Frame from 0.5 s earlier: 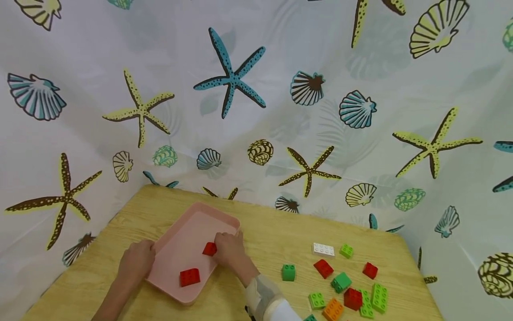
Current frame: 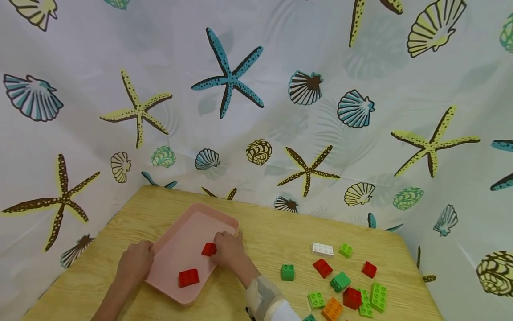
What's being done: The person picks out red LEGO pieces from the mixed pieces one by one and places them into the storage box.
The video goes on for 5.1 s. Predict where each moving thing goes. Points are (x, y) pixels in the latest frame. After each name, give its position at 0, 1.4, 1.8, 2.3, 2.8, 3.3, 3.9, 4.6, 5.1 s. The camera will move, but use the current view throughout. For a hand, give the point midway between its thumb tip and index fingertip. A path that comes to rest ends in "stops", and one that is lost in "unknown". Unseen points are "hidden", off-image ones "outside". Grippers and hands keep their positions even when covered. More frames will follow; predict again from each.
right hand: (219, 246) (224, 234) (232, 238) (240, 237) (250, 238) (261, 239) (279, 240) (293, 246) (303, 253)

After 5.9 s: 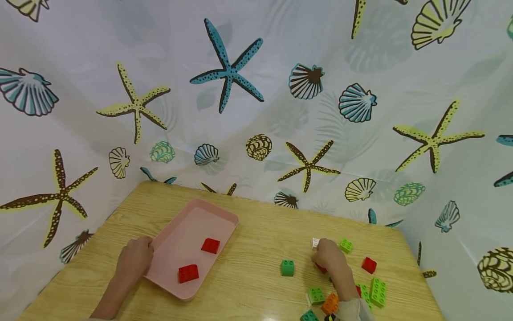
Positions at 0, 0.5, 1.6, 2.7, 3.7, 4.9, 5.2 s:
red rectangular LEGO brick: (321, 267) (320, 266) (317, 258) (306, 237) (282, 227) (252, 230) (248, 230)
right hand: (317, 252) (317, 254) (320, 255) (309, 240) (285, 227) (256, 228) (252, 227)

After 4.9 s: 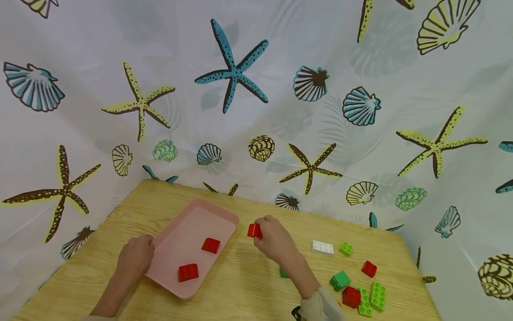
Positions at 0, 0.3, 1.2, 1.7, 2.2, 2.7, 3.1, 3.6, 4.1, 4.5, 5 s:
red rectangular LEGO brick: (255, 231) (250, 230) (232, 229) (224, 234) (220, 235) (211, 238) (202, 243) (200, 246) (195, 247) (193, 249) (191, 252)
right hand: (258, 228) (253, 228) (237, 228) (228, 232) (225, 232) (216, 235) (208, 239) (205, 240) (201, 241) (197, 245) (195, 247)

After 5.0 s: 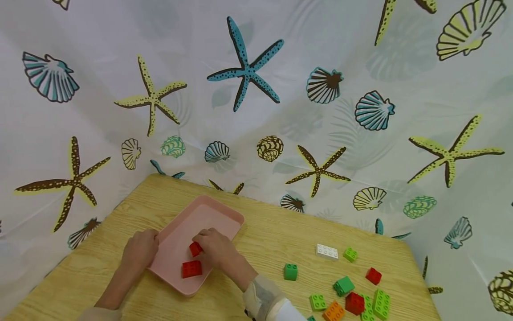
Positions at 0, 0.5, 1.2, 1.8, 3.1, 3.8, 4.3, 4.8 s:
right hand: (200, 244) (200, 245) (202, 244) (200, 245) (210, 242) (222, 242) (227, 240) (233, 242)

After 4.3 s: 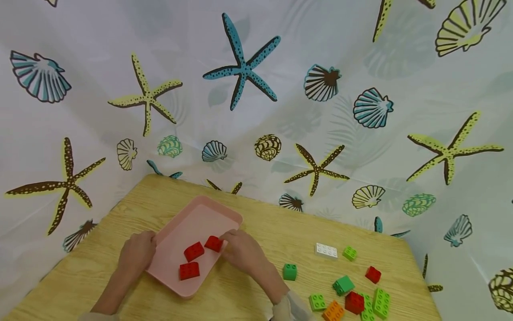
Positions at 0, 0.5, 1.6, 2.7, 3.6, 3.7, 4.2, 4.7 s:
right hand: (225, 241) (231, 243) (254, 248) (281, 255) (304, 255) (307, 255) (319, 260) (326, 265)

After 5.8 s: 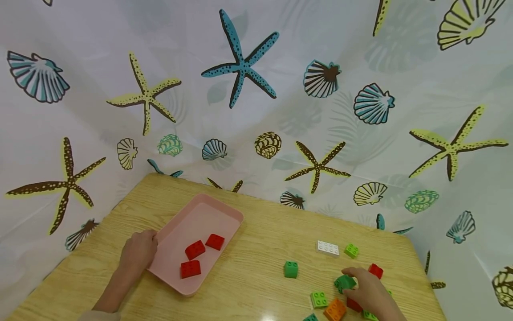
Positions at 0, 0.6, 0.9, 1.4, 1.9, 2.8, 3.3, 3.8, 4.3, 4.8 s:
tall red LEGO brick: (354, 304) (354, 304) (354, 304) (354, 304) (354, 304) (353, 296) (354, 296) (361, 286) (358, 277) (349, 268)
right hand: (338, 276) (341, 279) (343, 279) (345, 283) (346, 283) (345, 281) (347, 279) (350, 273) (347, 270) (338, 262)

